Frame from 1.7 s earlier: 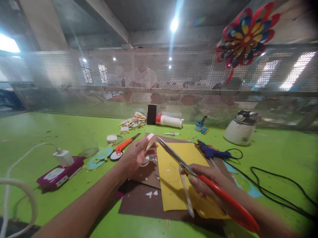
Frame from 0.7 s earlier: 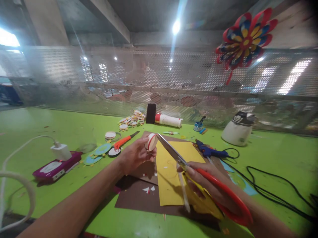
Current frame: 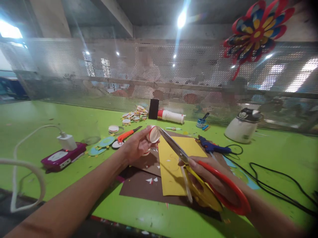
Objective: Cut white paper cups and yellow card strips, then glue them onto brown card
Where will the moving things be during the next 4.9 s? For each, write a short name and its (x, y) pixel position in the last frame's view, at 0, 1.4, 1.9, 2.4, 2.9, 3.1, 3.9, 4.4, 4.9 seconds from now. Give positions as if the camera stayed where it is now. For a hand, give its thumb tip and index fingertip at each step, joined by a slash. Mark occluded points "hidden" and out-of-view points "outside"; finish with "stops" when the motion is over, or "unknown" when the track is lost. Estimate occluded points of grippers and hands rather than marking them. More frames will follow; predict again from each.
left hand: (151, 127)/(157, 130) (155, 131)/(155, 122) (160, 138)/(155, 123) (157, 133)/(163, 131) (150, 130)/(158, 127) (153, 132)/(158, 127) (158, 140)/(157, 124) (159, 140)/(159, 125) (155, 139)/(158, 128)
right hand: (187, 161)/(187, 176) (192, 158)/(182, 171) unknown

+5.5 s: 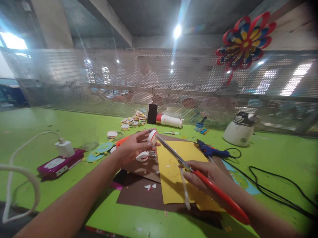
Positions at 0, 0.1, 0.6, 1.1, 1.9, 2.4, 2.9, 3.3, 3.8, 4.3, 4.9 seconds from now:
large scissors with red and yellow handles: (188, 168) (189, 168) (189, 169) (189, 166) (189, 171) (189, 171) (189, 172) (190, 172) (190, 172) (189, 173) (190, 175)
right hand: (180, 174)/(181, 179) (180, 173)/(182, 180) (181, 173)/(181, 179) (182, 171)/(186, 180) (182, 179)/(180, 177) (181, 176)/(180, 177) (181, 175)/(186, 185) (181, 175)/(188, 186) (181, 175)/(188, 188) (181, 177)/(182, 185) (181, 180)/(179, 182)

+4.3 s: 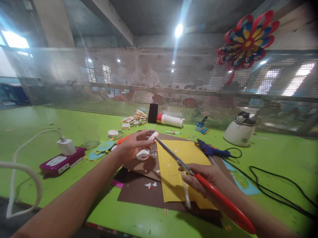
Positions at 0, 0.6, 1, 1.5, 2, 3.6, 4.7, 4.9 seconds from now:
large scissors with red and yellow handles: (190, 172) (190, 173) (189, 171) (189, 171) (192, 174) hidden (196, 176) (196, 176)
left hand: (152, 142)/(157, 133) (153, 139)/(157, 135) (153, 140)/(157, 137) (154, 141)/(157, 138) (154, 142)/(158, 139) (146, 138)/(154, 131) (147, 142)/(155, 129) (148, 142)/(155, 130)

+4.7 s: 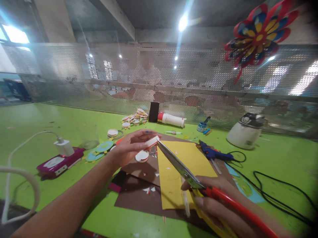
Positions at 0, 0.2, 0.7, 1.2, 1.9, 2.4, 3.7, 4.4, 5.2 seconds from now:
white paper cup base with red edge: (152, 142) (152, 142) (152, 142) (152, 143) (153, 144) (151, 144) (150, 149) (151, 148) (154, 141)
left hand: (146, 147)/(155, 133) (146, 146)/(154, 133) (147, 146)/(155, 134) (147, 147)/(155, 134) (149, 148)/(157, 138) (149, 152)/(158, 138) (144, 158)/(159, 143) (145, 157)/(156, 141) (155, 154)/(159, 131)
right hand: (199, 195)/(188, 186) (198, 197)/(186, 186) (197, 197)/(185, 187) (197, 197)/(184, 190) (199, 196)/(185, 192) (196, 196)/(184, 184) (200, 203)/(188, 190) (193, 199)/(182, 194) (198, 193)/(184, 172)

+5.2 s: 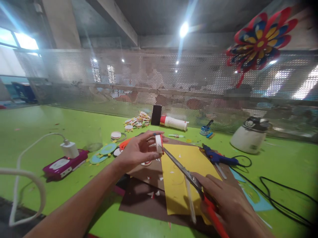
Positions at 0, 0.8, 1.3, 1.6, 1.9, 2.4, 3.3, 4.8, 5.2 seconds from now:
large scissors with red and yellow handles: (197, 186) (198, 188) (198, 189) (199, 189) (199, 188) (200, 189) (200, 191) (213, 171) (221, 165)
white paper cup base with red edge: (159, 144) (160, 143) (160, 143) (160, 144) (160, 144) (164, 149) (157, 146) (179, 170) (168, 157)
left hand: (161, 158)/(164, 134) (162, 157)/(165, 133) (163, 157)/(165, 134) (163, 155)/(166, 135) (164, 155)/(165, 135) (162, 155)/(167, 139) (160, 154)/(158, 141) (179, 183)/(184, 161) (164, 157)/(175, 156)
right hand: (203, 198)/(189, 176) (202, 199)/(188, 178) (201, 197)/(187, 180) (201, 197)/(186, 185) (204, 198)/(186, 182) (201, 199)/(186, 190) (193, 204)/(185, 192) (200, 177)/(196, 166) (210, 173)/(206, 161)

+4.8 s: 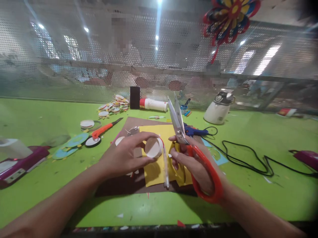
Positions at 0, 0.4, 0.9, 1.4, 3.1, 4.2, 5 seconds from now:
large scissors with red and yellow handles: (184, 142) (191, 136) (180, 162) hidden (173, 168) hidden (176, 160)
white paper cup base with red edge: (154, 147) (141, 137) (127, 129) (128, 136) (126, 138) (125, 128) (129, 123)
left hand: (154, 159)/(159, 139) (136, 138)/(149, 135) (118, 126)/(135, 126) (121, 127)/(132, 133) (123, 130)/(136, 139) (117, 125)/(133, 126) (129, 133)/(132, 115)
right hand: (172, 149)/(170, 141) (182, 144)/(179, 135) (192, 164)/(172, 169) unknown

